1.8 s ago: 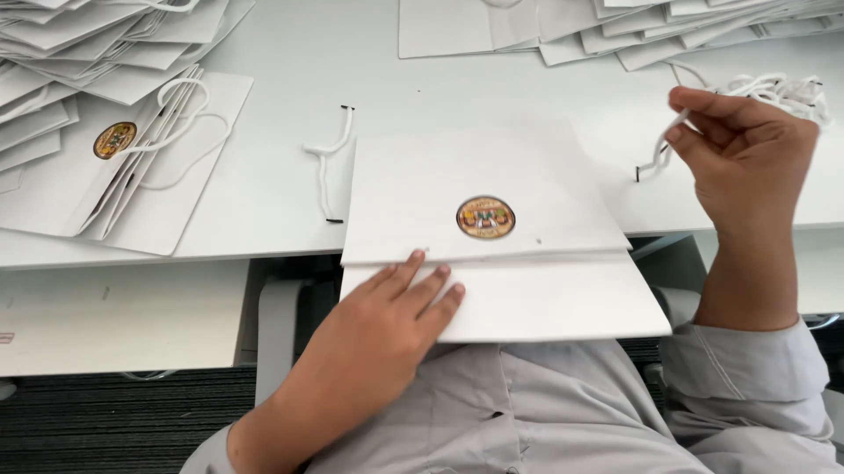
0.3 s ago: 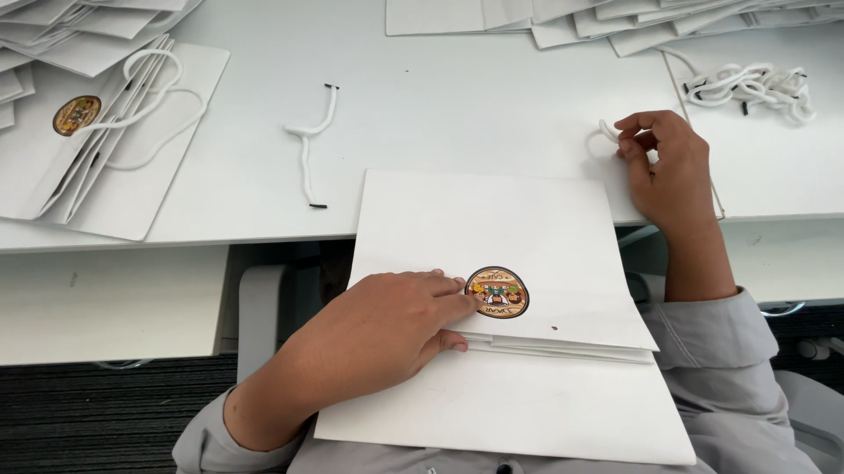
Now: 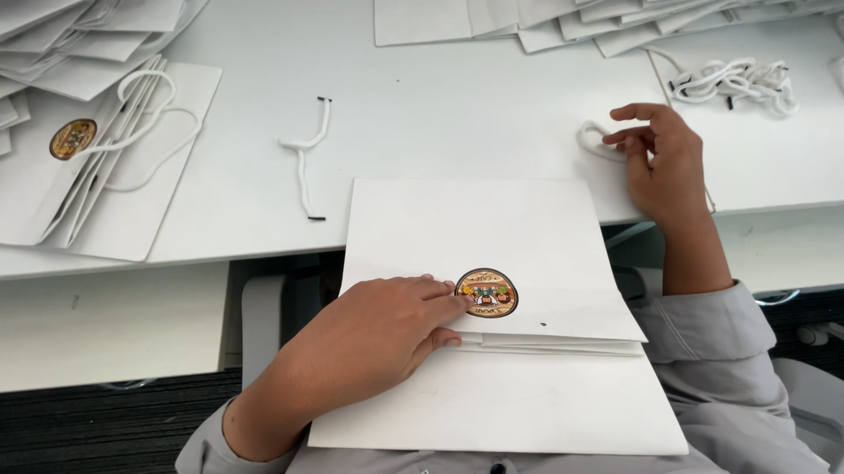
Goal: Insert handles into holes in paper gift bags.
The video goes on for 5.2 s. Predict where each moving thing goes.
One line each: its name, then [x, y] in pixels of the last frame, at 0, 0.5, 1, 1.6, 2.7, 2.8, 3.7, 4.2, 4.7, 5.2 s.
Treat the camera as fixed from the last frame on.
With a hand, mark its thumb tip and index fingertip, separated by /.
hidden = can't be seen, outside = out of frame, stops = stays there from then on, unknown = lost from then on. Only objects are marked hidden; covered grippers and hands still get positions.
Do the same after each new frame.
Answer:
white cord handle with black tips: [589, 137] [594, 149] [601, 129] [586, 142] [578, 159] [584, 163] [610, 239] [611, 241] stops
left hand: [460, 341]/[461, 310] [440, 333]/[448, 310] [435, 340]/[450, 310] [437, 341]/[453, 309] [444, 349]/[469, 327] [453, 350]/[486, 322] [492, 353]/[483, 341] [498, 352]/[483, 351] [502, 352]/[492, 349] [506, 340]/[487, 343]
right hand: [635, 136]/[623, 124] [600, 167]/[612, 153] [619, 138]/[624, 134] [614, 153]/[596, 145] [599, 151]/[605, 136] [578, 168]/[577, 152] [579, 306]/[576, 289] [576, 322]/[571, 314] [560, 319]/[561, 321] [577, 339]/[562, 316]

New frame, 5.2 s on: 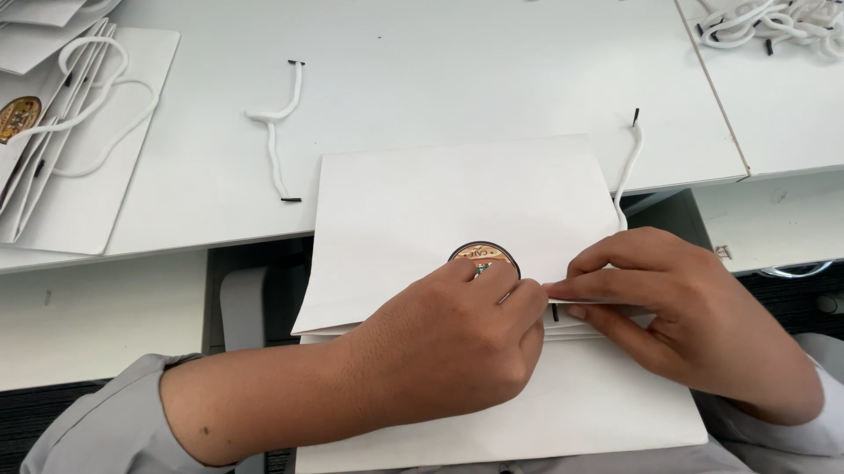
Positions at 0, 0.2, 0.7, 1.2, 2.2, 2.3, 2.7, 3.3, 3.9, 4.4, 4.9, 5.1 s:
white paper gift bag with round logo: [485, 295] [485, 295] [490, 291] [497, 289] [468, 292] [465, 292] [479, 291] [460, 302] [460, 301] [445, 312] [442, 307] [438, 308]
white cord handle with black tips: [621, 213] [623, 213] [622, 211] [624, 210] [605, 267] [605, 267] [631, 258] [525, 235] [430, 288] [434, 291] [439, 273] [443, 271]
left hand: [503, 326]/[481, 330] [554, 352]/[509, 318] [517, 312]/[504, 321] [528, 305]/[512, 309] [366, 341]/[356, 273] [360, 343]/[345, 263] [372, 351]/[368, 304] [390, 353]/[383, 302] [359, 333]/[363, 331] [371, 339]/[343, 362] [374, 336]/[350, 361] [377, 333]/[350, 358]
right hand: [582, 318]/[564, 294] [577, 303]/[571, 281] [575, 302]/[567, 280] [589, 280]/[592, 280] [668, 154]/[682, 152] [655, 183]/[660, 189] [632, 248]/[618, 257] [557, 245]/[560, 226] [427, 308]/[435, 283] [443, 303]/[433, 304] [422, 304]/[430, 304] [416, 306]/[426, 302]

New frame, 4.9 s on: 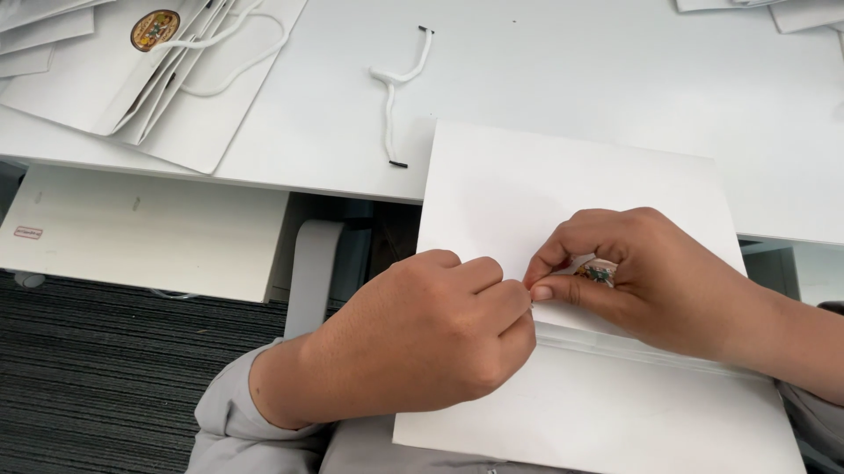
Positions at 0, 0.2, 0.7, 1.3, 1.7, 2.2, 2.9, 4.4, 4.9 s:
white paper gift bag with round logo: [583, 300] [582, 300] [577, 300] [580, 297] [583, 301] [582, 297] [579, 298] [629, 277] [597, 262]
white cord handle with black tips: [578, 266] [577, 266] [559, 292] [526, 284] [526, 288] [565, 288] [547, 285] [637, 183] [637, 183]
white cord handle with black tips: hidden hidden hidden hidden hidden hidden hidden outside [782, 407]
left hand: [501, 312]/[472, 330] [507, 310]/[476, 327] [516, 306]/[478, 324] [496, 308]/[464, 312] [520, 308]/[485, 311] [494, 309]/[465, 329] [481, 314]/[465, 327] outside [614, 298]/[618, 265]
right hand: [539, 293]/[542, 296] [529, 294]/[533, 293] [560, 327]/[532, 270] [560, 300]/[537, 274] [564, 300]/[532, 277] [544, 313]/[535, 286] [575, 285]/[570, 274] [802, 351]/[796, 287] [809, 337]/[787, 302]

